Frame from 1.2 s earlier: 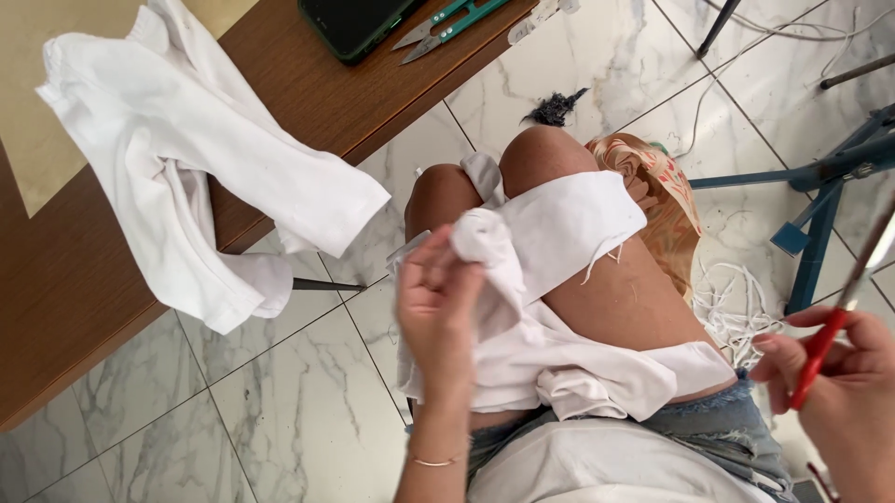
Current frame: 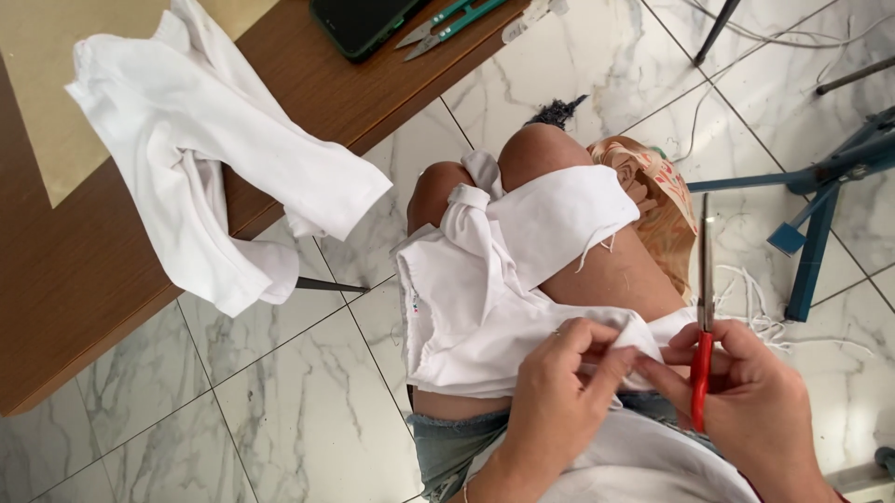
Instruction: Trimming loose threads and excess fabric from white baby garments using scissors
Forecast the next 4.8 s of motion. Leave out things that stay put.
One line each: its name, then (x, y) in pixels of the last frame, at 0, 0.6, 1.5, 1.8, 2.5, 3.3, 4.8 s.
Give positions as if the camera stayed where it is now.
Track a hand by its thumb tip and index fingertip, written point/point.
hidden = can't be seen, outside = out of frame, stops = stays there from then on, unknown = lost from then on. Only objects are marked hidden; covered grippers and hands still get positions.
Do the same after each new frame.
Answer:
red-handled scissors: (703, 328) (664, 300) (641, 307) (638, 304) (748, 385) (729, 377) (705, 362)
white baby pants: (501, 328) (509, 318) (525, 319) (523, 316) (513, 318) stops
left hand: (632, 347)/(618, 351) (563, 328)/(557, 378) (588, 381)/(583, 403) (578, 393)/(608, 392) (660, 307)/(645, 265) (666, 316)/(645, 272) (661, 313)/(631, 265)
right hand: (643, 370)/(681, 360) (633, 356)/(646, 348) (613, 363)/(628, 354) (606, 358)/(612, 340) (715, 438)/(759, 391) (706, 418)/(744, 376) (706, 408)/(706, 362)

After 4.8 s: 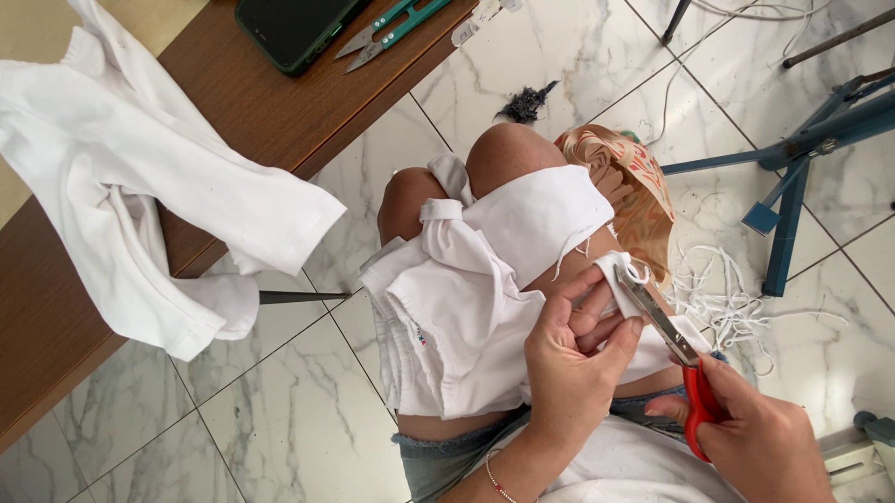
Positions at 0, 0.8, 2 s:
red-handled scissors: (688, 359) (738, 266) (697, 290)
white baby pants: (487, 335) (501, 322) (500, 323)
left hand: (640, 325)/(607, 273) (623, 395)/(632, 364) (561, 337)/(607, 300)
right hand: (691, 405)/(689, 360) (654, 326)/(694, 316) (654, 335)/(671, 330)

